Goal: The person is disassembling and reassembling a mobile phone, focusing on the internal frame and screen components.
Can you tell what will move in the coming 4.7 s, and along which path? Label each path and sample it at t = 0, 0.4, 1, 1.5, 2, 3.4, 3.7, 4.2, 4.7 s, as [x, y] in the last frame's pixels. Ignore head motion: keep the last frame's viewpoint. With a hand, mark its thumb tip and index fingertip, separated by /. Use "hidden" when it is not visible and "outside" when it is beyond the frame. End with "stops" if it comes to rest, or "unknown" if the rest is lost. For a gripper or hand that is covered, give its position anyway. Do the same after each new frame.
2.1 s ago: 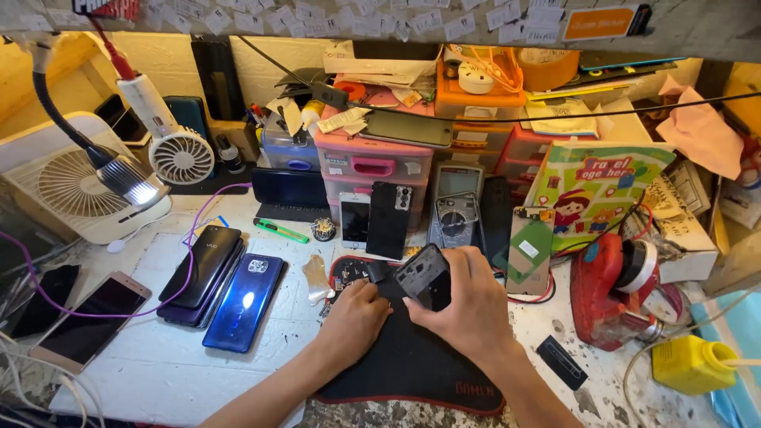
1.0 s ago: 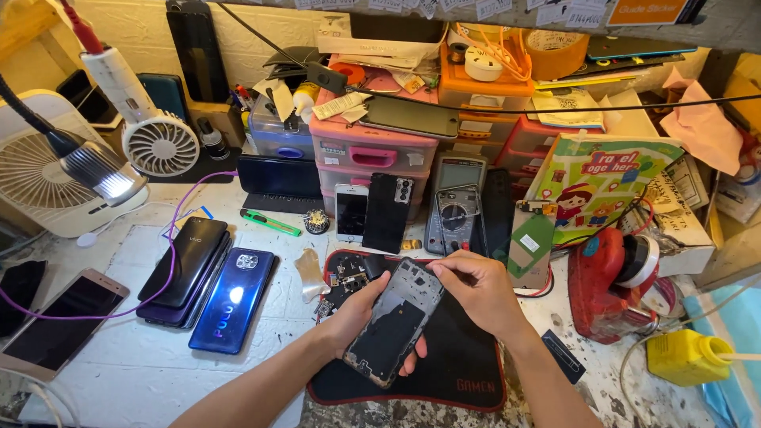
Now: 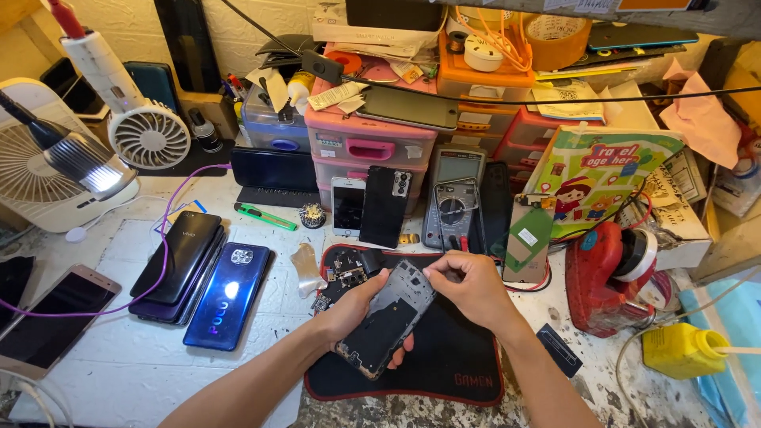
gray and black phone internal frame: [385, 320] [387, 321] [390, 323] [390, 323] [397, 298] [381, 318] [379, 315] [382, 326] [381, 318]
left hand: [390, 269]/[411, 338] [391, 268]/[411, 340] [384, 270]/[421, 299] [394, 270]/[417, 351] [402, 290]/[404, 249] [387, 266]/[407, 342] [384, 264]/[404, 339] [393, 273]/[406, 354] [383, 266]/[416, 326]
right hand: [427, 270]/[424, 279] [425, 267]/[431, 281] [465, 261]/[453, 251] [424, 264]/[425, 266] [471, 237]/[462, 271] [434, 275]/[427, 257] [431, 275]/[425, 261] [424, 276]/[433, 269] [447, 251]/[432, 253]

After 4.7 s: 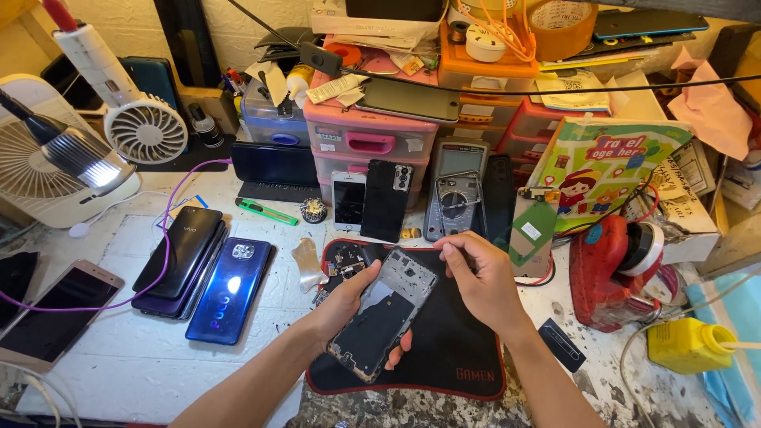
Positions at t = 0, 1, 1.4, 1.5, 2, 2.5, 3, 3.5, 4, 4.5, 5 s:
gray and black phone internal frame: [382, 315] [383, 314] [384, 318] [388, 323] [385, 332] [386, 326] [385, 330] [379, 317] [379, 322] [379, 323] [382, 328]
left hand: [383, 263]/[417, 323] [384, 261]/[413, 327] [385, 265]/[412, 336] [386, 269]/[417, 302] [393, 280]/[419, 321] [392, 272]/[418, 342] [395, 275]/[415, 337] [383, 265]/[410, 333] [390, 267]/[407, 351] [390, 270]/[408, 348] [390, 274]/[412, 325]
right hand: [448, 247]/[433, 250] [438, 255]/[430, 258] [430, 264]/[423, 258] [422, 269]/[417, 260] [425, 264]/[422, 270] [448, 250]/[443, 246] [418, 269]/[423, 273] [431, 269]/[422, 257] [427, 275]/[425, 249] [427, 279]/[432, 245] [423, 277]/[435, 257]

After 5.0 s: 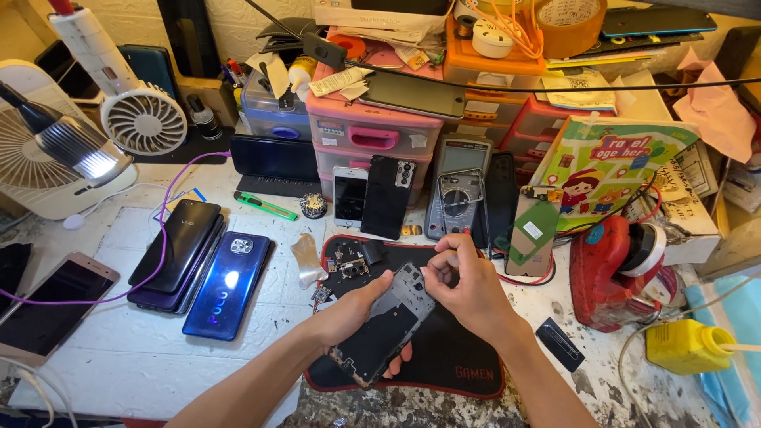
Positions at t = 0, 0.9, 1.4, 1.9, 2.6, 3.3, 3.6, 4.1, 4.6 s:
gray and black phone internal frame: [383, 325] [383, 326] [376, 309] [379, 317] stops
left hand: [391, 270]/[413, 322] [399, 274]/[409, 354] [375, 255]/[417, 308] [387, 264]/[407, 345] [391, 267]/[405, 349] [380, 259]/[415, 319] [386, 264]/[411, 323] [387, 264]/[415, 329] [383, 262]/[410, 317]
right hand: [424, 274]/[436, 254] [425, 273]/[439, 258] [457, 246]/[441, 249] [422, 267]/[428, 274] [420, 268]/[433, 281] [434, 253]/[431, 259] [418, 266]/[418, 261] [457, 241]/[460, 257] [427, 260]/[422, 257]

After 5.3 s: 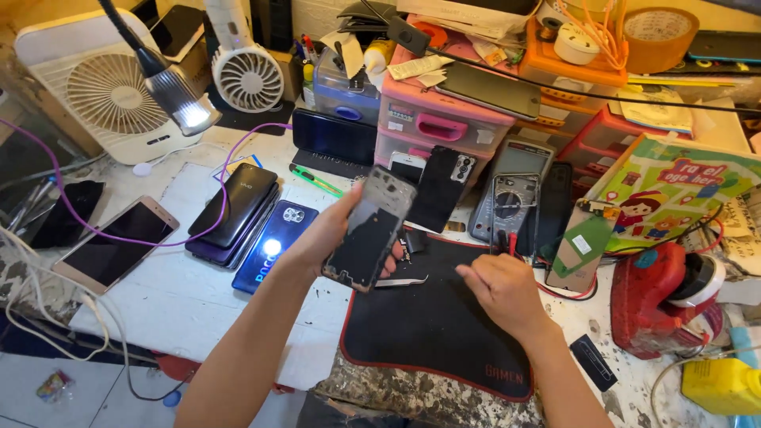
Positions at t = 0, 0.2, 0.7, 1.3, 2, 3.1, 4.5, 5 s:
gray and black phone internal frame: [370, 228] [354, 216] [368, 250] [414, 320] [386, 326] [380, 335] [391, 331] [391, 331]
curved metal tweezers: [401, 282] [387, 284] [473, 270] [504, 279] [459, 266] [449, 284] [374, 393] [232, 414]
left hand: [360, 179]/[402, 237] [339, 167]/[389, 215] [376, 198]/[404, 258] [445, 325]/[435, 311] [419, 323]/[422, 317] [421, 324]/[415, 323] outside [241, 425]/[240, 418]
right hand: [457, 269]/[479, 288] [409, 286]/[413, 281] [468, 261]/[456, 264] [487, 274]/[473, 277] [453, 265]/[448, 260] [449, 279]/[447, 277] [373, 369]/[368, 372] [247, 413]/[243, 403]

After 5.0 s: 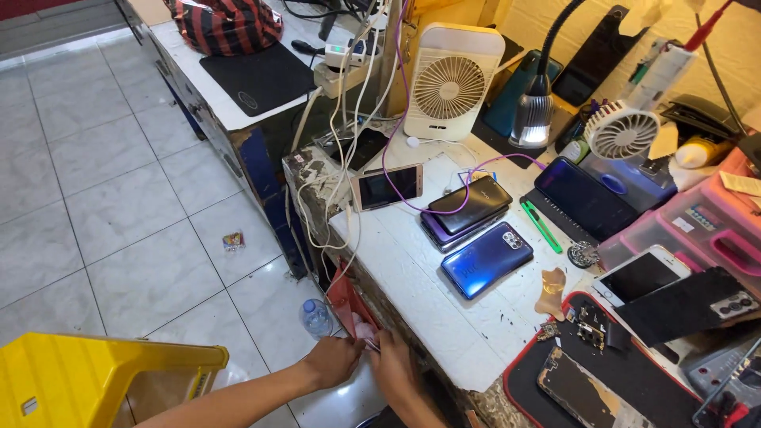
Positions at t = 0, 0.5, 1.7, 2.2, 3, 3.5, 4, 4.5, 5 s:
gray and black phone internal frame: [591, 396] [591, 396] [591, 396] [626, 398] [638, 407] [641, 409] [641, 409] [633, 408] [634, 407]
curved metal tweezers: [373, 346] [366, 329] hidden outside outside outside outside outside outside
left hand: [356, 357]/[357, 351] [350, 361]/[344, 359] outside outside outside outside outside outside outside
right hand: [373, 352]/[375, 343] [377, 338]/[365, 327] [585, 407]/[569, 385] outside outside outside outside outside outside/[680, 425]

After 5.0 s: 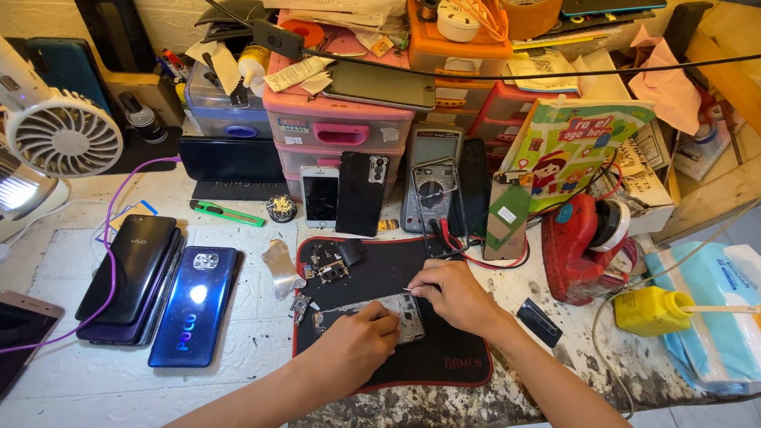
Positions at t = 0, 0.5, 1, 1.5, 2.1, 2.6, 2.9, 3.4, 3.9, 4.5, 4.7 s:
curved metal tweezers: [420, 290] [433, 301] [423, 301] [423, 300] [426, 299] [425, 299] [425, 294] [419, 290] [420, 297] [417, 288] [419, 280]
right hand: [413, 289]/[409, 290] [422, 300]/[422, 311] [417, 301]/[414, 299] [418, 304]/[412, 294] [417, 300]/[414, 295] [419, 298]/[415, 299] [420, 295]/[418, 295] [418, 291]/[415, 292] [415, 294]/[413, 293] [418, 292]/[413, 289] [415, 287]/[411, 277]

